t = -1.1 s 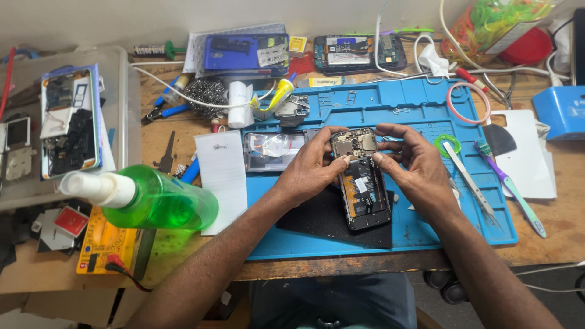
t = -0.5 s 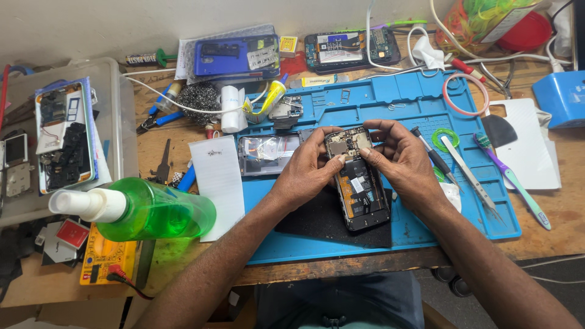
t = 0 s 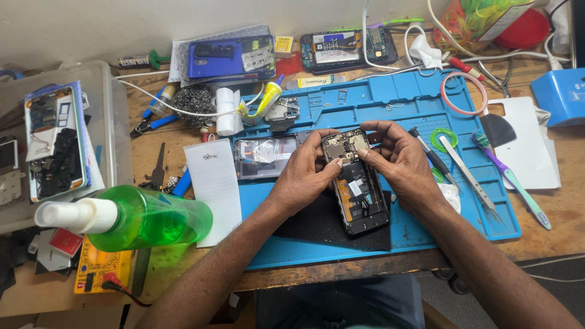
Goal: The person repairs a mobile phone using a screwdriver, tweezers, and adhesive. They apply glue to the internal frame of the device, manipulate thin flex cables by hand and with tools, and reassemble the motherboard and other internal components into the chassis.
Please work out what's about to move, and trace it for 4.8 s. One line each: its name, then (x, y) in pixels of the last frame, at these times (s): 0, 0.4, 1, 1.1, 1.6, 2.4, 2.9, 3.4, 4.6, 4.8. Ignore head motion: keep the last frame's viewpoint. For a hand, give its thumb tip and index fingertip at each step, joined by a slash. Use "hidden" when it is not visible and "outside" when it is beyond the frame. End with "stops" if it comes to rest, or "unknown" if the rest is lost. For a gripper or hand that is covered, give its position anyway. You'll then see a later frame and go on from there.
left hand: (340, 162)/(337, 136) (340, 163)/(337, 138) (341, 165)/(338, 139) (341, 165)/(338, 139) (341, 166)/(338, 140) (326, 149)/(338, 133) (338, 174)/(338, 131) (337, 173)/(336, 132) (343, 177)/(339, 135) (344, 167)/(338, 134)
right hand: (360, 152)/(362, 128) (358, 154)/(361, 130) (359, 154)/(361, 130) (359, 153)/(362, 131) (358, 155)/(362, 130) (346, 193)/(345, 179) (352, 187)/(344, 173) (336, 160)/(338, 119) (331, 162)/(330, 127) (337, 153)/(332, 120)

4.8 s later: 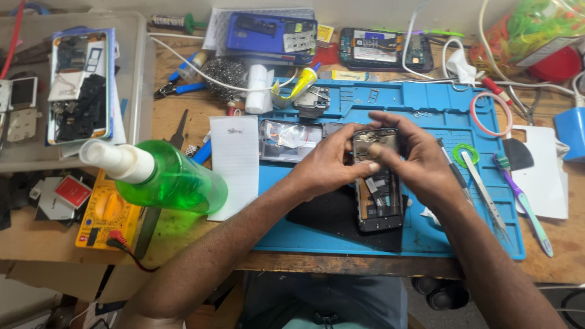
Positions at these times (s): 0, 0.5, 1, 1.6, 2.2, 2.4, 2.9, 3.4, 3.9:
opened black smartphone with exposed internals: (378, 179) (375, 180) (376, 182) (375, 182) (367, 172) (363, 167) (363, 168) (360, 176) (357, 177)
left hand: (375, 165)/(370, 133) (368, 156)/(365, 134) (369, 157)/(365, 135) (368, 156)/(366, 136) (357, 144)/(361, 129) (354, 137)/(357, 120) (353, 138)/(356, 120) (367, 143)/(363, 136) (365, 143)/(360, 137)
right hand: (372, 150)/(370, 117) (386, 158)/(382, 128) (383, 157)/(382, 129) (380, 157)/(378, 125) (409, 131)/(392, 121) (394, 160)/(383, 150) (388, 158)/(382, 151) (385, 156)/(380, 153) (388, 148)/(378, 142)

